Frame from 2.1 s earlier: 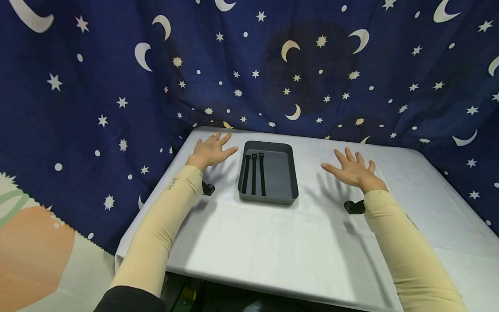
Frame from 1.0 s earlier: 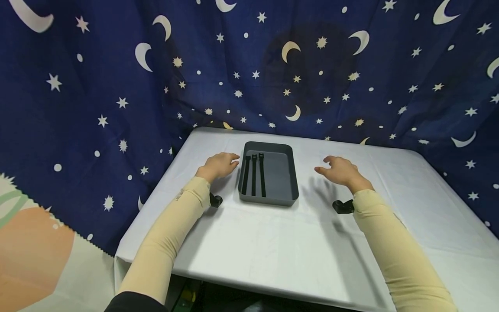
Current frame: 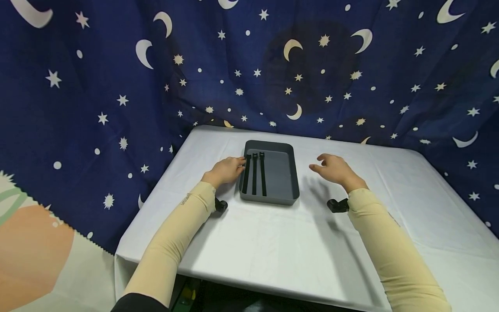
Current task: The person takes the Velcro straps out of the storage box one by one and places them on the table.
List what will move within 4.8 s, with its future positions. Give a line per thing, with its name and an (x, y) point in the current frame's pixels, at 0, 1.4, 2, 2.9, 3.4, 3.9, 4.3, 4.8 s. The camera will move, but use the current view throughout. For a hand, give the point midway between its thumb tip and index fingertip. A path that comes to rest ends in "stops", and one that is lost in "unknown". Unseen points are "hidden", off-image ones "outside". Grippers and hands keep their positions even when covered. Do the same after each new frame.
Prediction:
right hand: (323, 162) (307, 162) (300, 162) (291, 162) (282, 167) (277, 174) (273, 178) (269, 182)

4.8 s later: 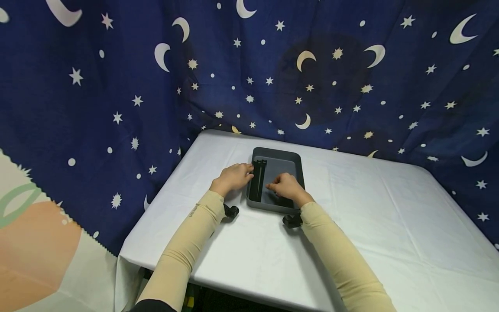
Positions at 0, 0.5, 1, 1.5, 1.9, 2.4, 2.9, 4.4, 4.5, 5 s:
black Velcro strap: (262, 181) (262, 181) (262, 181) (264, 180) (266, 182) (269, 181) (269, 181) (275, 180) stops

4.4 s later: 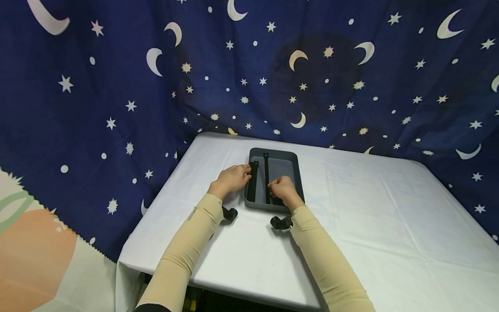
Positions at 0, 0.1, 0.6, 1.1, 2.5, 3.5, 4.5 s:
black Velcro strap: (267, 178) (267, 178) (267, 175) (270, 176) (279, 176) (288, 174) (298, 176)
right hand: (277, 189) (277, 188) (277, 184) (279, 184) (288, 181) (298, 176) (308, 178)

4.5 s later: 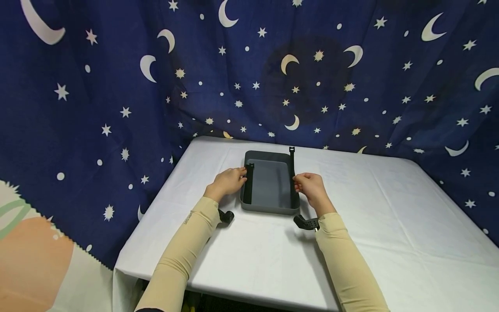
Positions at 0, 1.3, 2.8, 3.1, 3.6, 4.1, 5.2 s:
black Velcro strap: (292, 177) (297, 178) (301, 183) (302, 184) (299, 187) stops
right hand: (302, 179) (307, 181) (312, 189) (312, 191) (310, 193) stops

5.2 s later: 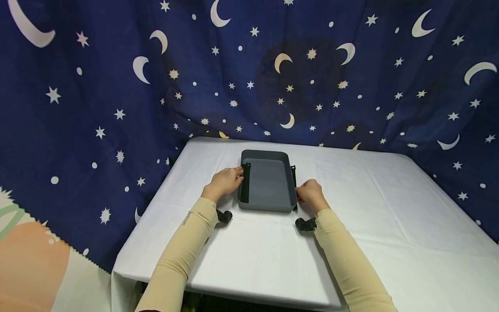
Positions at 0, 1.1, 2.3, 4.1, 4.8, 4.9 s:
right hand: (305, 192) (308, 195) (305, 185) (297, 178) (290, 179) (290, 179)

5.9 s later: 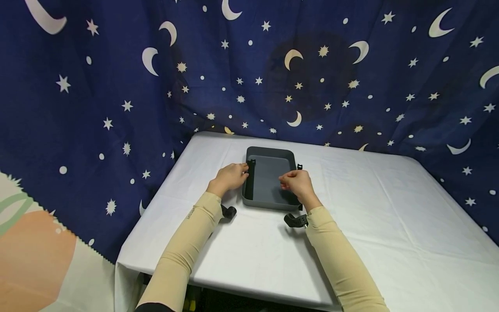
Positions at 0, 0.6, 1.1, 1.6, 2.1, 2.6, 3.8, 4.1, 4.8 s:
right hand: (289, 179) (285, 180) (282, 181) (278, 183) (272, 184) (266, 186) (262, 189) (262, 189) (270, 190)

